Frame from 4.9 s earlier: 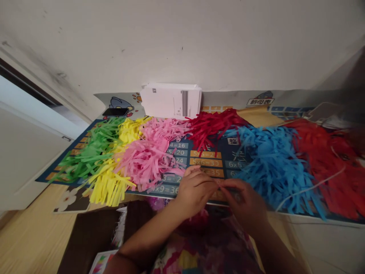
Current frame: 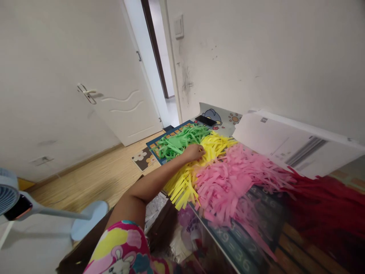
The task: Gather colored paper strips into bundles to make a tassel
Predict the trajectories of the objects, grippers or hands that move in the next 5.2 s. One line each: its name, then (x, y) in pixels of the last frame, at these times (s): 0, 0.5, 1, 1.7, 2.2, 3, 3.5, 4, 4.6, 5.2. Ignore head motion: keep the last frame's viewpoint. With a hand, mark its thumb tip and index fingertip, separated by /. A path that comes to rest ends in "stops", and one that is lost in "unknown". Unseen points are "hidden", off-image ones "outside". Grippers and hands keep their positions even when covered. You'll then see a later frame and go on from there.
yellow fringed paper sheet: (210, 151) (210, 150) (202, 152) (211, 151) (206, 153) (206, 155) (208, 156) (205, 157) (206, 155) (201, 138)
left hand: (206, 154)/(203, 157) (207, 154)/(205, 152) (199, 147)/(197, 151) (209, 159)/(207, 153) (200, 156)/(200, 154) (209, 158)/(201, 155) (208, 160)/(200, 156) (210, 160)/(202, 156) (199, 156)/(197, 152) (189, 80)/(195, 80)

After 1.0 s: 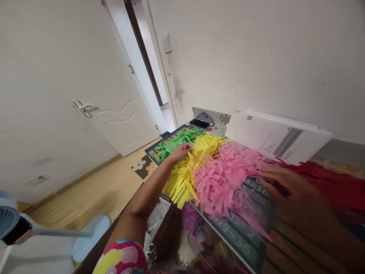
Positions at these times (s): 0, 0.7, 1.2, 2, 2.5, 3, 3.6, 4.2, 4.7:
yellow fringed paper sheet: (198, 152) (206, 150) (202, 153) (201, 155) (203, 155) (201, 156) (202, 154) (195, 139) (270, 166)
left hand: (194, 148)/(194, 151) (205, 157)/(203, 153) (197, 156)/(196, 154) (204, 156)/(198, 155) (204, 159)/(196, 156) (206, 159)/(199, 155) (196, 156)/(194, 152) (178, 91)/(183, 90) (277, 148)/(295, 154)
right hand: (262, 181)/(258, 176) (211, 153)/(212, 151) (209, 153)/(210, 154) (202, 150)/(203, 154) (208, 153)/(210, 154) (202, 153)/(207, 161) (208, 157)/(211, 162) (215, 157)/(216, 159) (242, 186)/(250, 154)

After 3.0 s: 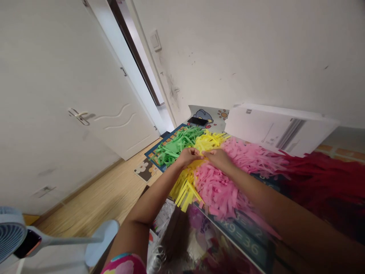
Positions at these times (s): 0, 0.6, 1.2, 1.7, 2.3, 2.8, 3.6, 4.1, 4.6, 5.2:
yellow fringed paper sheet: (201, 156) (202, 154) (194, 140) (275, 168) (364, 258) (340, 262) outside (329, 253) (332, 254) (344, 255)
left hand: (207, 158)/(199, 155) (196, 156)/(194, 153) (170, 91)/(176, 89) (281, 148)/(303, 153) (336, 270)/outside outside outside (303, 230)/(298, 231) (299, 227)/(295, 229) (322, 262)/(320, 253)
right hand: (202, 152)/(208, 160) (208, 156)/(212, 161) (216, 156)/(217, 157) (245, 189)/(252, 155) unknown

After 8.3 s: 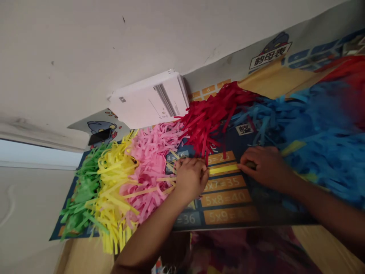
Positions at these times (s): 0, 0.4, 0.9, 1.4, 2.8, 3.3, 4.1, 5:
yellow fringed paper sheet: (222, 169) (223, 169) (223, 170) (222, 171) outside (218, 241) (228, 260) (229, 259)
left hand: (207, 169)/(205, 169) (219, 176)/(216, 174) (212, 175)/(213, 175) (208, 173)/(207, 175) (224, 246)/(230, 245) (205, 206)/(206, 204) (233, 221)/(237, 220) (245, 235)/(240, 222)
right hand: (240, 161)/(243, 165) (233, 167)/(232, 171) (234, 170)/(234, 172) (235, 166)/(239, 168) (231, 243)/(235, 228) (261, 146)/(258, 146) (240, 218)/(240, 211) (245, 220)/(243, 213)

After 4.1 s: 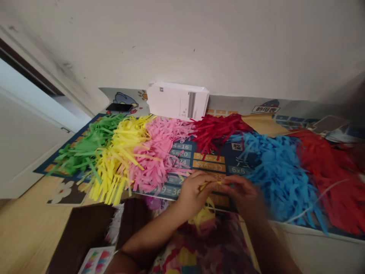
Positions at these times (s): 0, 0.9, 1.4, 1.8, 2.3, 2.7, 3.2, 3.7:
yellow fringed paper sheet: (205, 208) (205, 209) (210, 210) (224, 206) (220, 201) (217, 209) (216, 222) (202, 207)
white string: (318, 199) (318, 199) (318, 199) (318, 199) (311, 198) (285, 192) (240, 184) (214, 183)
left hand: (217, 183)/(219, 185) (222, 193)/(220, 189) (219, 189)/(225, 190) (225, 186)/(226, 187) (226, 182)/(225, 184) (222, 190)/(223, 193) (237, 204)/(230, 208) (209, 181)/(204, 179)
right hand: (221, 185)/(222, 182) (223, 189)/(222, 187) (228, 189)/(225, 187) (266, 181)/(262, 178) outside/(358, 183) unknown

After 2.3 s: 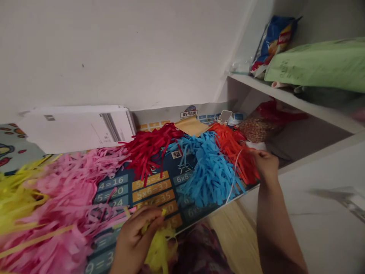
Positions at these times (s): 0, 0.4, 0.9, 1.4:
yellow fringed paper sheet: (160, 246) (157, 262) outside outside
white string: (234, 175) (218, 184) (178, 206) (156, 220)
left hand: (163, 215)/(165, 216) (160, 230)/(162, 231) (177, 236)/(177, 240) (137, 233)/(139, 227)

